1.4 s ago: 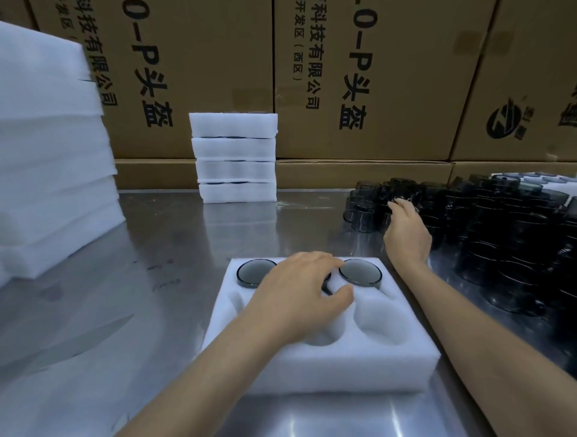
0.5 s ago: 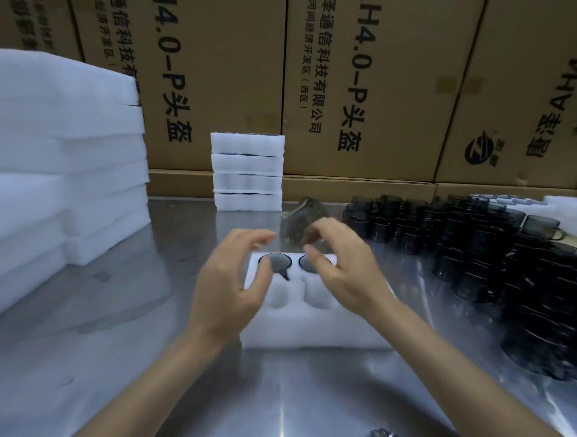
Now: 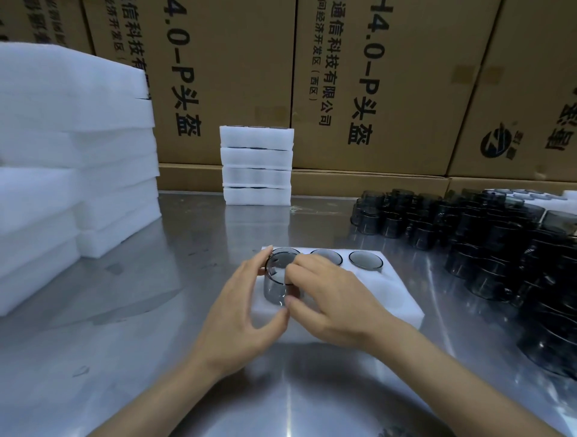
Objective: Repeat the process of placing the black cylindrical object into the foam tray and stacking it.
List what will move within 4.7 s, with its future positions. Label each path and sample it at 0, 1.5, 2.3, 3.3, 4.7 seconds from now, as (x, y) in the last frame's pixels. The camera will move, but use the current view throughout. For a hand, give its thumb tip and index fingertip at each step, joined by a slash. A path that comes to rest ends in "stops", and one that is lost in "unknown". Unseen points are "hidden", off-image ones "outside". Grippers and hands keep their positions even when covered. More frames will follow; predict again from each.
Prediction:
dark glass mug: (282, 275) (286, 289) stops
dark glass mug: hidden (376, 202) (367, 202) (358, 228) (335, 288)
left hand: (295, 304)/(280, 247) (280, 323)/(288, 273) (271, 257)/(272, 238) (271, 256)/(270, 241) (323, 313)/(327, 300)
right hand: (286, 295)/(297, 294) (290, 280)/(284, 252) (364, 206)/(375, 194) (348, 238)/(365, 251) (351, 287)/(331, 274)

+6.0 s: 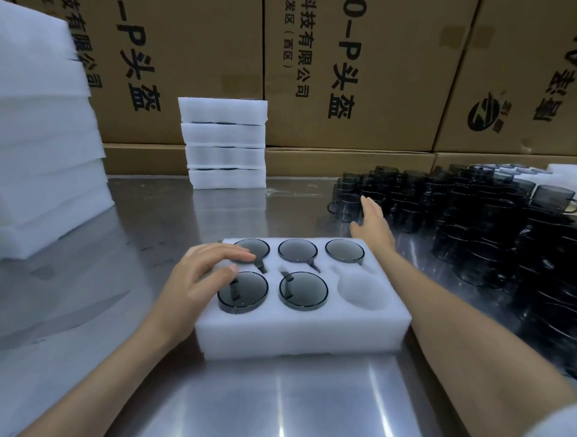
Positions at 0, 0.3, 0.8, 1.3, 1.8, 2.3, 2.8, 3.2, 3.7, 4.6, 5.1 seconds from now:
white foam tray: (302, 299) (302, 299) (302, 299) (302, 299) (302, 299) (302, 299) (302, 299) (302, 298) (267, 203) hidden hidden
dark glass mug: (243, 292) (243, 292) (243, 292) (243, 292) (243, 292) (243, 292) (243, 292) (241, 290) (217, 190) hidden hidden
dark glass mug: (303, 290) (303, 290) (303, 290) (303, 290) (303, 290) (303, 290) (303, 290) (302, 289) (268, 190) hidden hidden
dark glass mug: (349, 208) (357, 211) (398, 242) (366, 266) (368, 281) (359, 291) (363, 290) (362, 289) (317, 193) hidden hidden
left hand: (237, 267)/(256, 262) (240, 265)/(256, 262) (234, 269)/(255, 263) (236, 272)/(258, 266) (241, 274)/(257, 263) (359, 356)/(357, 293) (319, 329)/(324, 285) (249, 277)/(261, 273) (199, 182)/(217, 167) unknown
right hand: (356, 222)/(364, 196) (349, 217)/(356, 209) (373, 226)/(390, 225) (332, 266)/(339, 230) (333, 281)/(339, 227) (357, 302)/(336, 265) (386, 279)/(378, 243) (376, 277)/(344, 282) (322, 211)/(313, 196) unknown

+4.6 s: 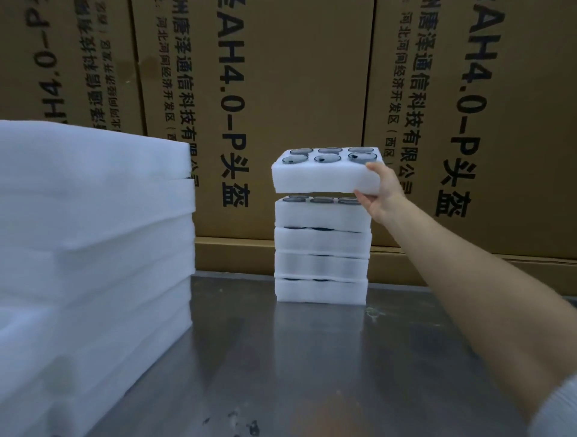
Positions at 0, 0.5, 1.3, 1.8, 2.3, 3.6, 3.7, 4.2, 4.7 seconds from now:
white foam tray: (23, 347) (23, 347) (23, 347) (23, 347) (23, 347) outside outside outside outside

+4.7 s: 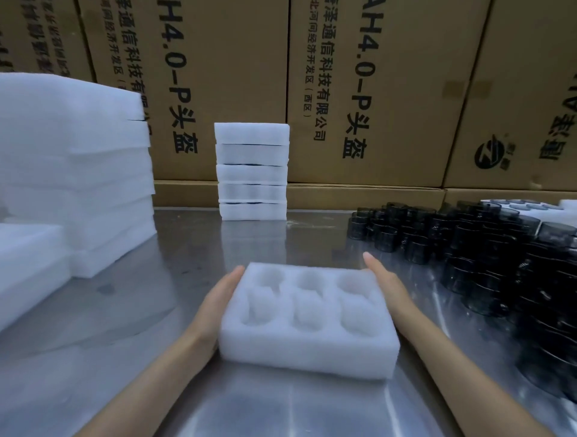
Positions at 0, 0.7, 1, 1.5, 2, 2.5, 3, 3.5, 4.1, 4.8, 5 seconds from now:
white foam tray: (308, 320) (339, 314) stops
dark glass mug: hidden (416, 247) (416, 247) (416, 245) (418, 246) (377, 192) (290, 257) (294, 263) (293, 266) (293, 274) (295, 274)
left hand: (248, 272)/(267, 279) (289, 291)/(290, 264) (283, 290)/(290, 264) (282, 291)/(291, 266) (286, 293)/(295, 266) (281, 286)/(280, 264) (276, 286)/(276, 256) (276, 286)/(271, 253) (277, 285)/(273, 252) (279, 293)/(293, 268) (280, 292)/(294, 268)
right hand: (359, 255)/(353, 287) (423, 245)/(450, 235) (420, 241)/(446, 232) (419, 237)/(436, 233) (427, 230)/(428, 230) (380, 198)/(372, 206) (300, 260)/(305, 275) (301, 271)/(310, 289) (318, 243)/(314, 268) (310, 280)/(293, 263) (307, 280)/(293, 261)

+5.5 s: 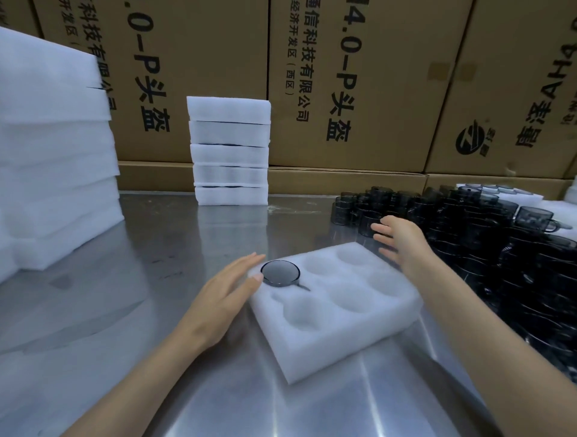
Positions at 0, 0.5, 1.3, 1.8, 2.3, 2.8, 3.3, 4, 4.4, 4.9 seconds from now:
white foam tray: (332, 306) (322, 313) (311, 305) stops
dark glass mug: hidden hidden (405, 228) (399, 223) (373, 194) (293, 248) (294, 252) (297, 259) stops
left hand: (264, 273)/(269, 254) (243, 258)/(249, 256) (260, 293)/(263, 254) (259, 292)/(268, 259) (244, 283)/(259, 259) (237, 279)/(257, 261) (236, 279)/(255, 259) (291, 286)/(300, 251) (289, 284)/(300, 259) (284, 281)/(296, 270)
right hand: (381, 220)/(380, 218) (349, 264)/(350, 275) (394, 221)/(415, 216) (397, 211)/(397, 214) (389, 198)/(381, 209) (312, 235)/(312, 261) (322, 226)/(320, 246) (338, 260)/(302, 237) (334, 261)/(299, 252) (384, 251)/(389, 231)

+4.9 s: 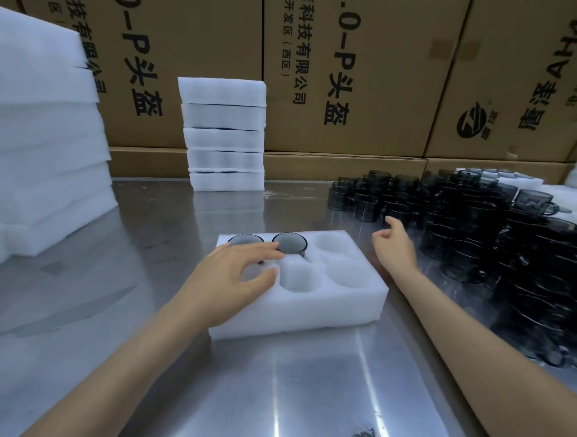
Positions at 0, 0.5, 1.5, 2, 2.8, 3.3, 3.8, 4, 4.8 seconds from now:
dark glass mug: (397, 214) (398, 216) (370, 244) (373, 245) (335, 232) (337, 235) (336, 238) (337, 237) (334, 244)
left hand: (277, 264)/(290, 253) (276, 267)/(291, 257) (286, 318)/(289, 262) (283, 315)/(288, 260) (284, 312)/(285, 257) (284, 313)/(286, 259) (317, 276)/(312, 233) (343, 266)/(334, 214) (336, 271)/(337, 239)
right hand: (381, 235)/(386, 215) (396, 228)/(403, 211) (354, 246)/(367, 235) (352, 244)/(374, 237) (326, 232)/(331, 205) (322, 237)/(333, 207) (355, 226)/(342, 201) (355, 233)/(337, 208) (353, 248)/(330, 235)

